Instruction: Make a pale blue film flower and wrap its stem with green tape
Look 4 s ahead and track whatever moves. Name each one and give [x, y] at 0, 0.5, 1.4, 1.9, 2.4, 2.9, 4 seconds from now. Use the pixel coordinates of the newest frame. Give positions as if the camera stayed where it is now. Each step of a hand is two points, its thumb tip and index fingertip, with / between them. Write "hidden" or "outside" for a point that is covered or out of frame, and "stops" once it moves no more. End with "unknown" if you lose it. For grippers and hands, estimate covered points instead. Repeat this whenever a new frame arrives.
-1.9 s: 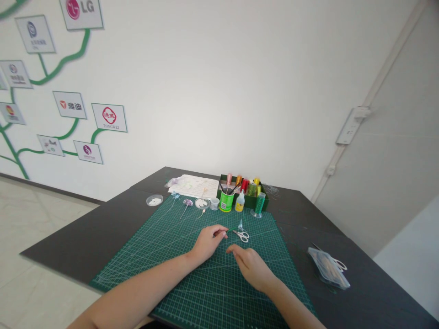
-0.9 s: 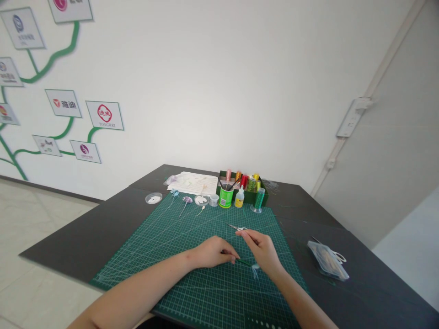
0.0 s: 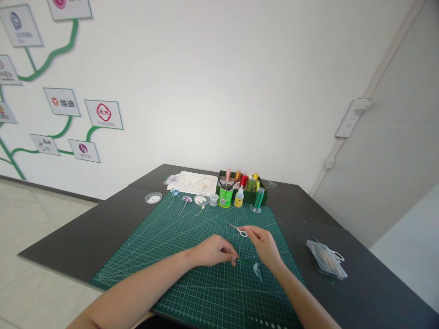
pale blue film flower with green stem: [248, 264] [247, 263] [248, 265] [248, 245] [232, 216] [220, 208] [234, 222]
left hand: [237, 259]/[239, 264] [236, 259]/[239, 267] [239, 262]/[241, 263] [236, 247]/[237, 245] [223, 223]/[227, 220] [217, 214]/[218, 211] [227, 227]/[230, 225]
right hand: [244, 227]/[237, 231] [245, 227]/[237, 230] [243, 227]/[238, 233] [240, 230]/[237, 237] [233, 237]/[226, 243] [242, 227]/[230, 229] [237, 232]/[233, 226]

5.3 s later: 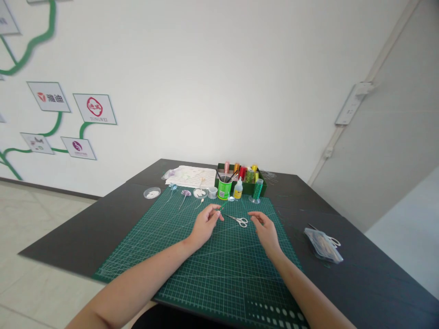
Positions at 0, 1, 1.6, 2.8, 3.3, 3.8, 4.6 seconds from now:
pale blue film flower with green stem: [224, 204] [233, 216] [238, 236] [249, 250] [246, 235] stops
left hand: [221, 211]/[222, 210] [227, 220]/[229, 218] [229, 239]/[232, 239] [240, 253]/[238, 250] [236, 241]/[237, 234] stops
right hand: [250, 215]/[248, 215] [229, 236]/[224, 224] [242, 224]/[235, 226] [240, 224]/[235, 228] [238, 228]/[235, 237] [240, 224]/[235, 228] [239, 224]/[235, 227]

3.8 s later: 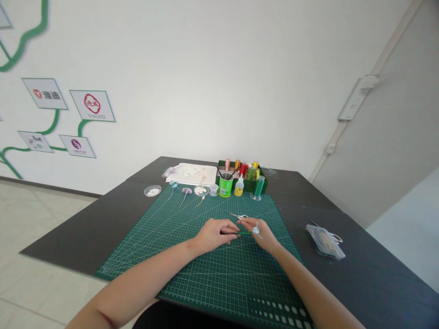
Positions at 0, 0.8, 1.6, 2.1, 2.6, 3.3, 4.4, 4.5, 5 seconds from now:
pale blue film flower with green stem: [247, 232] [248, 235] [236, 217] [238, 219] [237, 222] [236, 213] [242, 238] [244, 243] [249, 248]
left hand: [238, 238]/[239, 233] [235, 239]/[241, 234] [236, 223]/[231, 221] [240, 229]/[233, 225] [232, 215]/[238, 229] [234, 217]/[232, 228] [233, 237]/[233, 247] [235, 241]/[233, 251] [237, 244]/[237, 254]
right hand: [242, 221]/[236, 225] [240, 222]/[237, 224] [241, 218]/[236, 214] [234, 221]/[233, 224] [233, 223]/[232, 230] [236, 222]/[232, 226] [242, 224]/[236, 225] [244, 221]/[238, 223] [246, 216]/[239, 213]

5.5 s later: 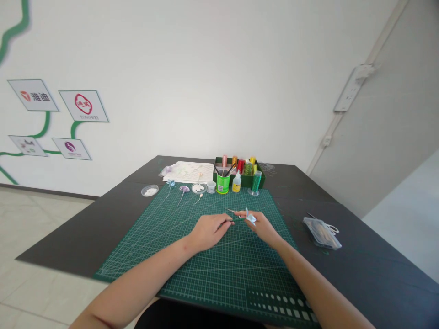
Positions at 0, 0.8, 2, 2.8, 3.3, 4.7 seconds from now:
pale blue film flower with green stem: [241, 218] [221, 197] [207, 190] [230, 204] [234, 210] [248, 239]
left hand: [230, 223]/[232, 226] [217, 205]/[218, 205] [205, 195]/[206, 195] [223, 211]/[226, 212] [226, 217]/[230, 215] [235, 238]/[238, 238]
right hand: [239, 217]/[234, 217] [237, 217]/[231, 217] [228, 225]/[221, 227] [242, 208]/[235, 210] [228, 220]/[222, 215] [244, 209]/[237, 208]

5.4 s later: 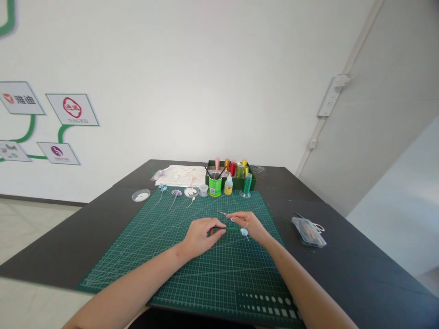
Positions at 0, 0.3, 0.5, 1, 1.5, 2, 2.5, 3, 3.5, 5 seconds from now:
pale blue film flower with green stem: [235, 229] [229, 216] [221, 205] [219, 204] [224, 211] [223, 211] [233, 241] [238, 245] [237, 235] [207, 197]
left hand: [225, 231]/[225, 229] [218, 220]/[223, 214] [215, 213]/[218, 209] [214, 212]/[217, 208] [220, 217]/[222, 213] [215, 217]/[219, 213] [222, 240]/[225, 242] [226, 246]/[229, 247] [225, 237]/[227, 238] [200, 204]/[204, 203]
right hand: [229, 217]/[225, 219] [228, 221]/[224, 223] [228, 222]/[223, 223] [240, 206]/[238, 212] [222, 220]/[220, 213] [221, 220]/[218, 224] [230, 213]/[224, 216] [234, 210]/[229, 211] [232, 211]/[229, 214] [223, 230]/[219, 233]

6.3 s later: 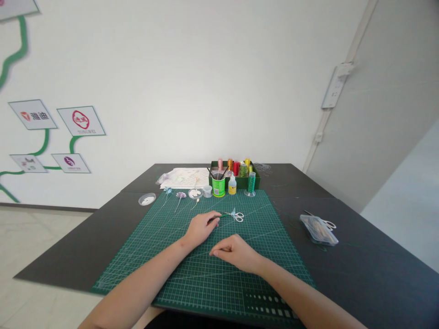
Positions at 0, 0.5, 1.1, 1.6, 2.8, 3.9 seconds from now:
pale blue film flower with green stem: [227, 215] [227, 217] [224, 218] [220, 211] [233, 235] [232, 221]
left hand: [218, 219]/[222, 217] [218, 221]/[222, 220] [219, 221]/[221, 222] [217, 218]/[217, 215] [224, 235]/[228, 237] [224, 228]/[225, 229]
right hand: [214, 252]/[208, 257] [223, 238]/[222, 248] [230, 223]/[239, 237] [230, 232]/[235, 238] [237, 213]/[226, 213] [237, 210]/[233, 219]

